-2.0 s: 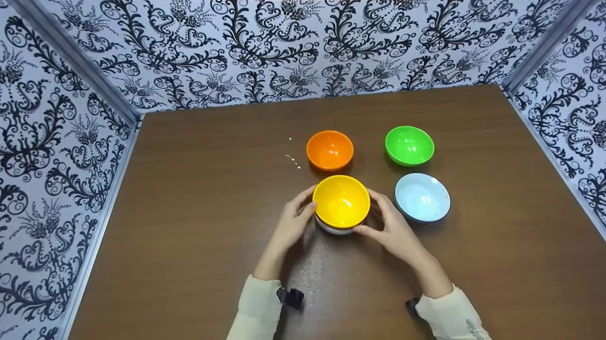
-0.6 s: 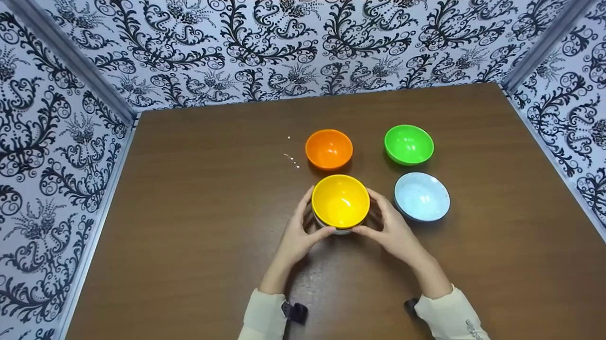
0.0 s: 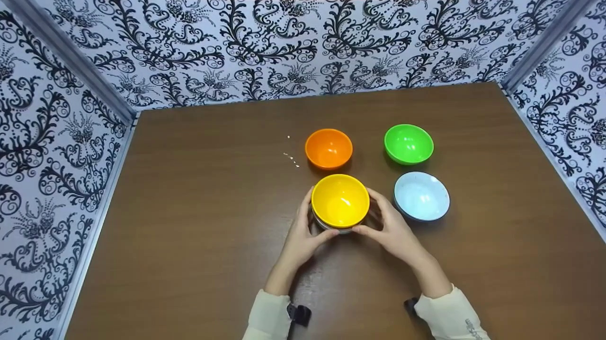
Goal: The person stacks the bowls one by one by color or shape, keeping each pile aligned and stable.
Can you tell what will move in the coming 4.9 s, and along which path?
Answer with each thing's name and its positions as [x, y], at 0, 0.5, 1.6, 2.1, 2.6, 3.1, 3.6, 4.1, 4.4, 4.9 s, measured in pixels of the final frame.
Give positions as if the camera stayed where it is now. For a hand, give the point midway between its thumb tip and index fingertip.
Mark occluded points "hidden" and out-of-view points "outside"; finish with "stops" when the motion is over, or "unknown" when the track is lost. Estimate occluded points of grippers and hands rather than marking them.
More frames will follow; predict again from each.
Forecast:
right hand: [359, 210] [359, 210] [379, 203] [383, 202] [386, 200] [390, 198] [399, 196] [416, 191] [425, 190] [444, 188]

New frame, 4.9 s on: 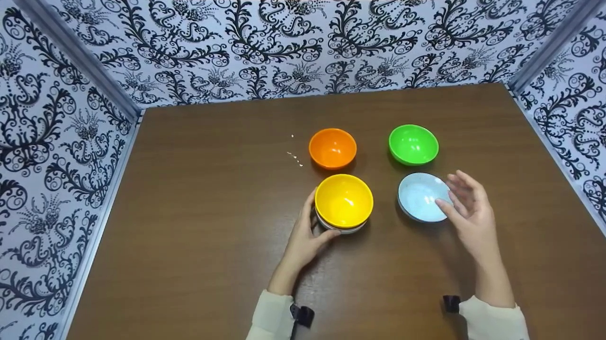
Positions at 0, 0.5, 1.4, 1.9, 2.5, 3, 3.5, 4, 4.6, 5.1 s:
right hand: [449, 190] [458, 194] [453, 199] [450, 202] [447, 202] [447, 204] stops

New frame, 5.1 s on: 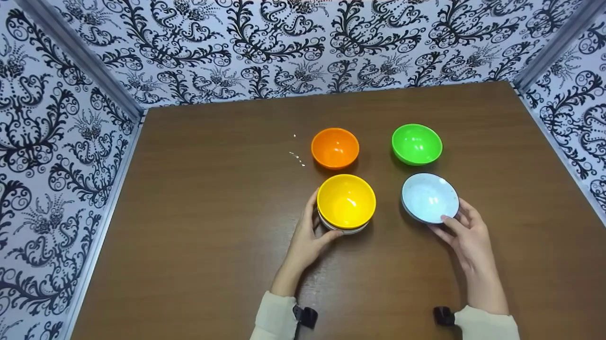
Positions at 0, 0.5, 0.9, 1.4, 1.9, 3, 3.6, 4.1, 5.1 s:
light blue bowl: [430, 198] [429, 199] [428, 197] [426, 196] [424, 195] [415, 188] [404, 184] [393, 182] [365, 183]
right hand: [451, 209] [450, 210] [449, 209] [447, 208] [446, 205] [436, 198] [427, 193] [417, 189] [387, 193]

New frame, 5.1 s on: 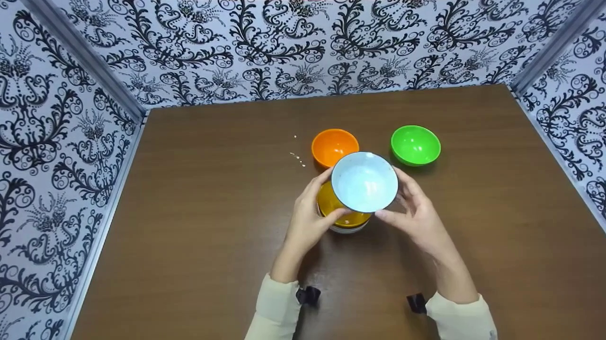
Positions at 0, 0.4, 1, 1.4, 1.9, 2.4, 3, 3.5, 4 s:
light blue bowl: [365, 182] [357, 184] [353, 190] [351, 193] [349, 195] stops
left hand: [345, 191] [338, 192] [335, 199] [334, 202] stops
right hand: [386, 192] [378, 194] [373, 198] [371, 201] [370, 202] [369, 203] stops

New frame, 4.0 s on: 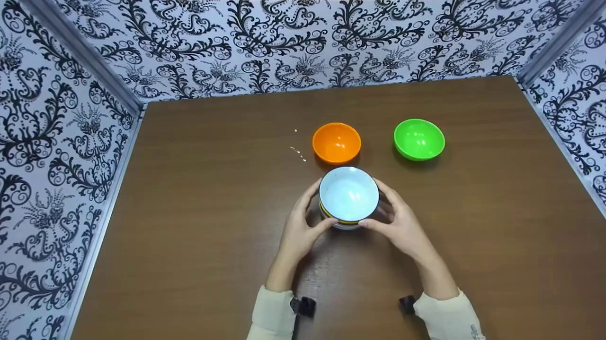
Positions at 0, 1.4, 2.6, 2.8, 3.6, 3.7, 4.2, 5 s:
right hand: [368, 202] [367, 202] [370, 204] [374, 203] [437, 155] [445, 150] [442, 150] [435, 153]

